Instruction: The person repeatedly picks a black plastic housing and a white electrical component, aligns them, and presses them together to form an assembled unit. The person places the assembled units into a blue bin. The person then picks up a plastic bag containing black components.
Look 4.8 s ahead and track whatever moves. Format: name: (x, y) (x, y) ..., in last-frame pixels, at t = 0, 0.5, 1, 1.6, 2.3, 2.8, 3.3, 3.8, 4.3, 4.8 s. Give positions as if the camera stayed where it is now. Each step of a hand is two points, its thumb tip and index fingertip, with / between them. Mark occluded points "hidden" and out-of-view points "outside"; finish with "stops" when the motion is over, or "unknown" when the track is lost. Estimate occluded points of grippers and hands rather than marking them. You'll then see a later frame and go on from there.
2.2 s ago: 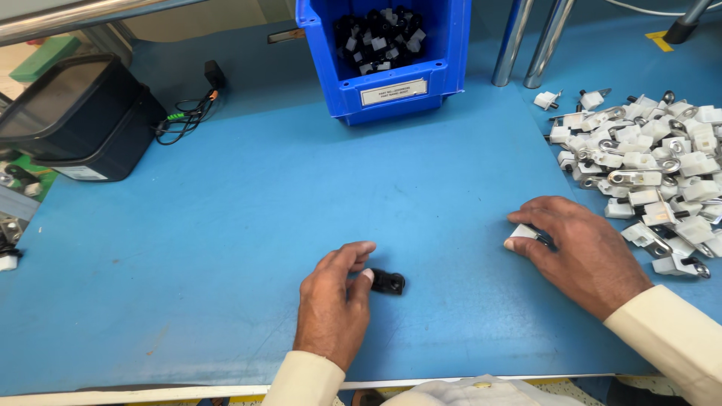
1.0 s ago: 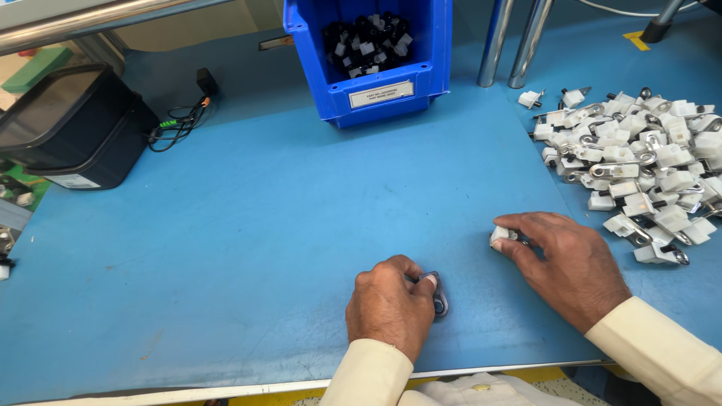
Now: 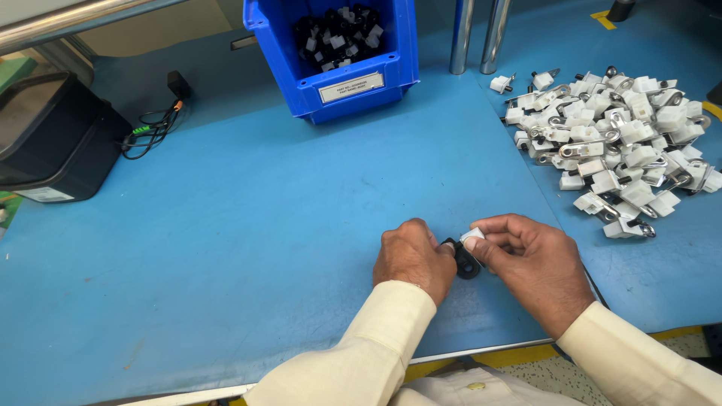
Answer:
black plastic housing: (463, 259) (442, 244) (444, 245) (438, 244) (440, 245) (450, 256) (442, 247) (445, 244) (432, 246) (440, 252)
white component with metal tab: (473, 237) (458, 243) (455, 248) (447, 235) (445, 233) (446, 235) (446, 238) (449, 239) (437, 239) (440, 244)
left hand: (450, 247)/(432, 254) (438, 245)/(442, 257) (435, 240)/(434, 247) (475, 260)/(439, 271) (465, 254)/(440, 271) (438, 245)/(440, 259) (458, 248)/(444, 269) (459, 251)/(454, 265) (442, 251)/(446, 263) (448, 255)/(437, 239)
right hand: (471, 244)/(473, 235) (456, 253)/(458, 229) (457, 259)/(451, 237) (453, 240)/(442, 220) (450, 234)/(437, 221) (443, 236)/(436, 225) (447, 235)/(441, 232) (448, 232)/(453, 241) (442, 223)/(447, 237) (447, 232)/(457, 257)

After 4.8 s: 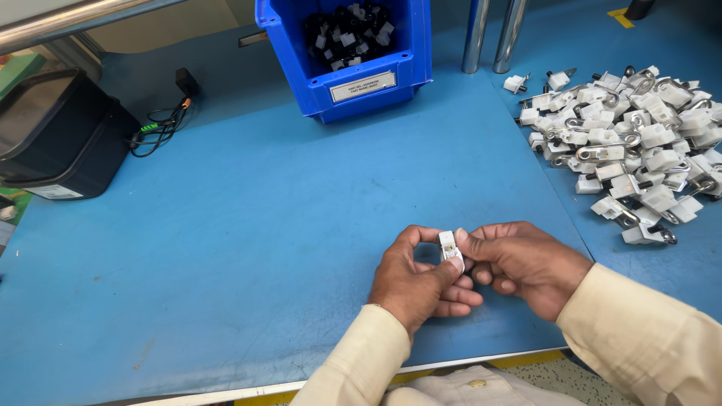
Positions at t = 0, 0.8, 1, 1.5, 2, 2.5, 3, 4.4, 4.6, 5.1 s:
black plastic housing: (449, 254) (442, 243) (446, 241) (440, 239) (437, 232) (443, 242) (446, 236) (442, 250) (447, 250) (452, 253)
white component with metal tab: (449, 246) (443, 236) (446, 238) (440, 237) (436, 230) (441, 244) (443, 228) (448, 249) stops
left hand: (457, 257)/(446, 240) (446, 253)/(441, 228) (450, 254)/(443, 227) (447, 251)/(437, 228) (444, 244)/(431, 224) (447, 247)/(430, 234) (432, 225)/(447, 234) (453, 247)/(445, 251) (458, 254)/(444, 256) (448, 248)/(441, 255)
right hand: (456, 234)/(466, 259) (460, 240)/(457, 260) (461, 239)/(459, 256) (458, 240)/(454, 256) (456, 235)/(449, 253) (455, 240)/(457, 253) (471, 211)/(465, 234) (460, 229)/(456, 240) (461, 232)/(459, 240) (467, 257)/(451, 237)

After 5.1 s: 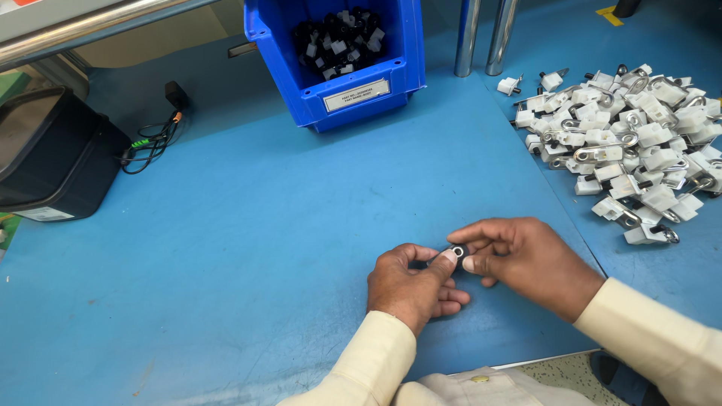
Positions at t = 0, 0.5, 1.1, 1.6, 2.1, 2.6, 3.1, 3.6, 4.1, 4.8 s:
black plastic housing: (453, 258) (456, 263) (452, 255) (442, 270) hidden hidden hidden hidden hidden hidden
left hand: (449, 254)/(442, 261) (444, 248)/(446, 266) (454, 267)/(439, 243) (446, 283)/(431, 266) (374, 360)/(375, 360) (347, 386)/(333, 378) (381, 322)/(357, 319) (382, 326)/(363, 324) (378, 334)/(365, 334) (376, 373)/(375, 372)
right hand: (469, 261)/(452, 241) (479, 266)/(460, 235) (469, 256)/(459, 241) (459, 263)/(448, 258) (416, 206)/(407, 198) (450, 262)/(442, 255) (465, 280)/(461, 268) (463, 305)/(462, 292) (464, 313)/(462, 299) (467, 297)/(467, 285)

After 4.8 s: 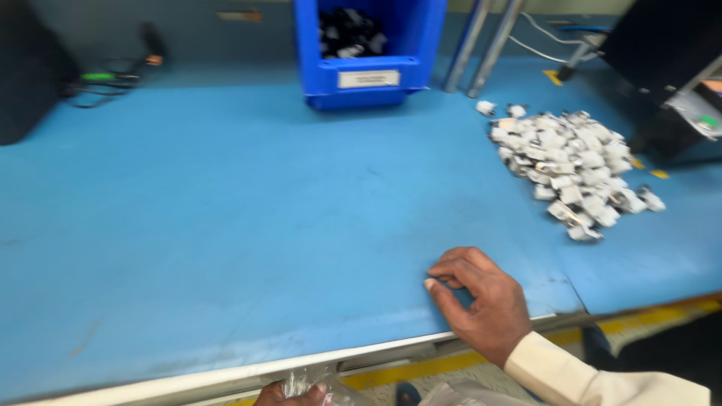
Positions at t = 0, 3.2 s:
clear plastic bag of black components: (312, 389) (228, 196)
left hand: (314, 376)/(311, 375) outside
right hand: (433, 285)/(433, 274) (400, 195)/(375, 200)

